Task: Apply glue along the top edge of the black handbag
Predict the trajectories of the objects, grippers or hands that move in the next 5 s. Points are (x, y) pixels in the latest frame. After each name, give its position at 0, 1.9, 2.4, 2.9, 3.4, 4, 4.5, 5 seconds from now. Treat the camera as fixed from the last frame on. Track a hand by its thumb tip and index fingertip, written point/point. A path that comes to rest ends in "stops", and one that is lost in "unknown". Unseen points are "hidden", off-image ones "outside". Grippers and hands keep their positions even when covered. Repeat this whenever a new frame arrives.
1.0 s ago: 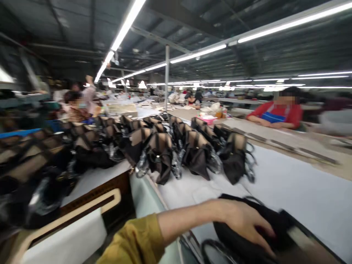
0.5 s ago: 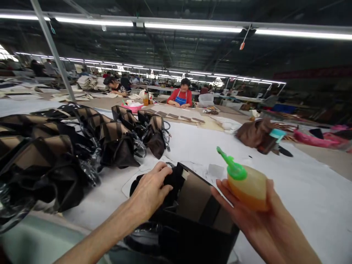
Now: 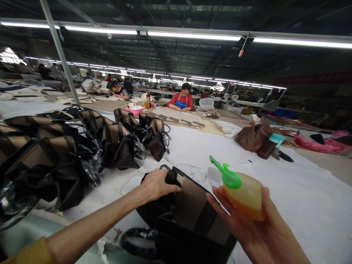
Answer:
black handbag with tan sides: (186, 220) hidden (159, 220) (150, 226) (140, 229) (140, 231) (143, 231) (146, 231)
glue bottle with green nozzle: (243, 195) (292, 235) (275, 225) (260, 216) (241, 210) (234, 206) (235, 204) (231, 211)
right hand: (264, 180)/(236, 177) (305, 223)/(265, 209) unknown

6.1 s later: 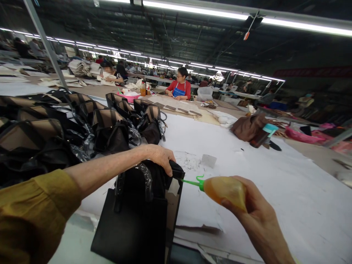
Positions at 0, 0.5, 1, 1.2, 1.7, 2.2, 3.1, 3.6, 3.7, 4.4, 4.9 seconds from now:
black handbag with tan sides: (141, 213) (142, 213) (142, 217) (142, 216) (143, 215) (143, 215) (147, 190) (152, 185) (150, 188) (150, 195) (149, 201)
glue bottle with green nozzle: (223, 191) (220, 196) (219, 208) (218, 213) (215, 224) (217, 235) (229, 224) (215, 198) (213, 194) (200, 186) (199, 191)
left hand: (171, 177)/(171, 175) (170, 177)/(170, 174) (171, 177)/(170, 174) (171, 177)/(171, 175) (170, 177)/(170, 175) (171, 177)/(170, 174) (172, 161)/(171, 160) (171, 168)/(171, 164) (171, 170)/(171, 165) (168, 173)/(169, 170) (168, 180)/(167, 177)
right hand: (224, 195)/(229, 180) (219, 201)/(225, 185) (218, 215)/(223, 196) (217, 219)/(222, 201) (214, 231)/(216, 209) (213, 240)/(218, 217) (233, 226)/(230, 209) (218, 199)/(219, 190) (215, 194)/(217, 186) (199, 188)/(205, 180) (198, 192)/(203, 184)

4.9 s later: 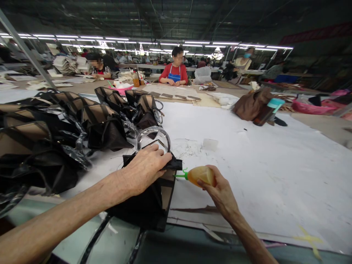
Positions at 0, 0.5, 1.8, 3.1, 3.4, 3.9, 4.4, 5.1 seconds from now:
black handbag with tan sides: (146, 192) (144, 201) (143, 206) (146, 207) (145, 206) (146, 205) stops
glue bottle with green nozzle: (200, 176) (201, 180) (202, 184) (204, 208) (204, 213) (209, 228) (214, 226) (212, 230)
left hand: (164, 169)/(164, 167) (161, 180)/(162, 178) (159, 190)/(162, 185) (159, 190)/(162, 185) (158, 190)/(162, 185) (159, 186)/(162, 183) stops
right hand: (198, 178)/(203, 169) (199, 182)/(205, 173) (201, 184)/(205, 179) (203, 211)/(205, 198) (204, 217)/(205, 203) (209, 232)/(208, 215) (216, 222)/(213, 216) (213, 222)/(208, 219)

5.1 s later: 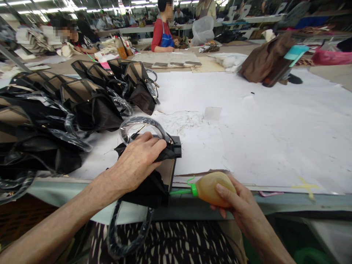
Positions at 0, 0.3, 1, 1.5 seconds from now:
glue bottle with green nozzle: (215, 189) (216, 194) (214, 200) (210, 188)
right hand: (216, 183)/(211, 181) (217, 188)/(212, 184) (214, 195)/(212, 192) (211, 195)/(218, 176)

